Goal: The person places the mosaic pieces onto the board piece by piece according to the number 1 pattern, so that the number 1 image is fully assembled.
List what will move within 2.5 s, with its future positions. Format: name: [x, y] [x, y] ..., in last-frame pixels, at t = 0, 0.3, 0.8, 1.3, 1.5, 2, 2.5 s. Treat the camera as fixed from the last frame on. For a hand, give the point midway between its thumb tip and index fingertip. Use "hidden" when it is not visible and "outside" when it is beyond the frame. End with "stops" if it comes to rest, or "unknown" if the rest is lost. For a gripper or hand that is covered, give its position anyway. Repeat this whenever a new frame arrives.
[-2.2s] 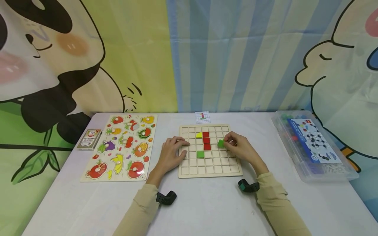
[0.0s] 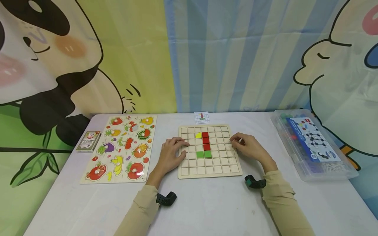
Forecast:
green square mosaic tile: [238, 145] [238, 145] [238, 145] [236, 142] [232, 144] [221, 149] [215, 154]
right hand: [230, 143] [236, 142] [238, 145] [237, 141] [233, 143] [222, 148] [215, 152]

